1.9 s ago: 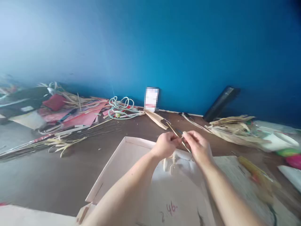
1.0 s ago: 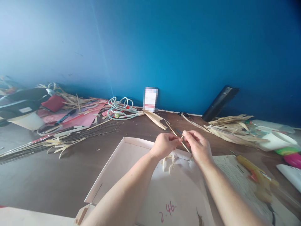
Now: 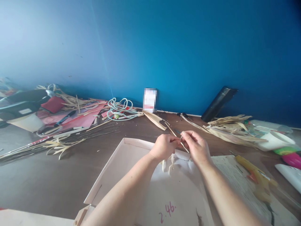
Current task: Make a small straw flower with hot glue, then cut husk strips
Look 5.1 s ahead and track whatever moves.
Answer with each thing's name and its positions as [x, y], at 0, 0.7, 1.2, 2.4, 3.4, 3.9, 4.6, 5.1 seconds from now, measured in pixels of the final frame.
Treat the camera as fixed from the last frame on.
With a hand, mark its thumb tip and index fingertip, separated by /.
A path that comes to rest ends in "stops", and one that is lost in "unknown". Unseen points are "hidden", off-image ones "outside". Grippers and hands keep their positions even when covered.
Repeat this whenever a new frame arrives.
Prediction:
thin husk-wrapped flower stem: [179, 139] [179, 138] [180, 138] [175, 133] [165, 131] [164, 129] [157, 146] [165, 140]
left hand: [180, 141]/[183, 146] [178, 140]/[181, 145] [180, 141]/[181, 142] [173, 137]/[174, 139] [163, 136]/[164, 138] [162, 132]/[162, 136] [151, 149]/[151, 151] [163, 144]/[162, 146]
right hand: [183, 132]/[182, 136] [185, 132]/[182, 134] [185, 131]/[183, 133] [182, 134]/[179, 134] [170, 145]/[168, 144] [169, 146]/[167, 149] [170, 143]/[168, 147] [174, 139]/[171, 139]

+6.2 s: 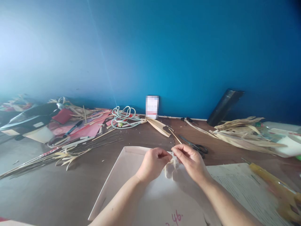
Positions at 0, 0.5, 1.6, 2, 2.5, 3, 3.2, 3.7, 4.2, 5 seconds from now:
small pale husk petal: hidden hidden [174, 161] [176, 151] [178, 148] [177, 149] [175, 148] [177, 145] [178, 145] [173, 150]
right hand: [175, 149]/[174, 153] [175, 149]/[173, 154] [175, 158]/[178, 162] [179, 149]/[180, 151] [182, 147]/[184, 149] [180, 149]/[181, 149] [177, 148]/[177, 146] [176, 149]/[177, 154] [176, 149]/[178, 155] [175, 148]/[175, 153]

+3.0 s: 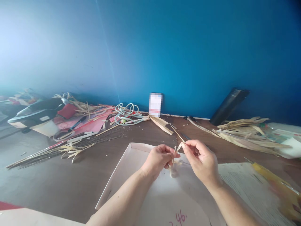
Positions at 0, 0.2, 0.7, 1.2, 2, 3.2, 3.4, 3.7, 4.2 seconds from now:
left hand: [179, 153]/[174, 154] [177, 151]/[173, 153] [178, 151]/[174, 153] [179, 151]/[175, 153] [171, 152]/[174, 155] [174, 150]/[174, 151] [174, 150]/[174, 151] [174, 151]/[174, 150] [176, 150]/[175, 150]
right hand: [184, 146]/[184, 146] [181, 145]/[180, 143] [179, 146]/[180, 151] [179, 146]/[181, 152] [178, 145]/[178, 150] [180, 144]/[181, 145] [180, 144]/[178, 144] [179, 144]/[181, 151] [180, 143]/[178, 146]

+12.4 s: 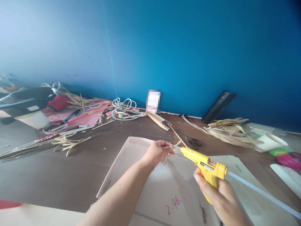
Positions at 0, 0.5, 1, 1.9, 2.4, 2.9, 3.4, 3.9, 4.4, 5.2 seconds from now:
small pale husk petal: [179, 143] [179, 143] [179, 143] [178, 143] [178, 143] [179, 144] [176, 138] [173, 140] [174, 140] [177, 140]
yellow hot glue gun: [207, 166] [207, 166] [210, 166] [252, 167] [245, 163] [239, 163] stops
left hand: [175, 146]/[173, 150] [175, 146]/[173, 149] [175, 146]/[173, 149] [175, 146]/[173, 149] [175, 146]/[173, 149] [175, 147]/[173, 150] [173, 141]/[170, 144] [173, 139]/[170, 144] [174, 141]/[172, 145] [176, 144]/[173, 146]
right hand: [196, 177]/[195, 173] [196, 177]/[195, 173] [199, 173]/[196, 171] [236, 165]/[238, 170] [244, 162]/[243, 165] unknown

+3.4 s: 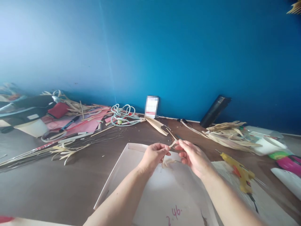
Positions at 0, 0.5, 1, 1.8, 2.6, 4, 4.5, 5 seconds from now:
small pale husk petal: [174, 143] [172, 146] [173, 146] [175, 145] [175, 147] [175, 149] stops
left hand: [171, 146]/[169, 150] [171, 145]/[169, 150] [172, 146]/[170, 151] [174, 149]/[172, 152] [174, 150]/[172, 152] [178, 154]/[173, 151] [179, 153]/[174, 152] [178, 154]/[174, 153]
right hand: [179, 141]/[176, 143] [174, 141]/[171, 143] [174, 142]/[173, 147] [174, 142]/[175, 148] [174, 142]/[176, 149] [175, 144]/[177, 150] stops

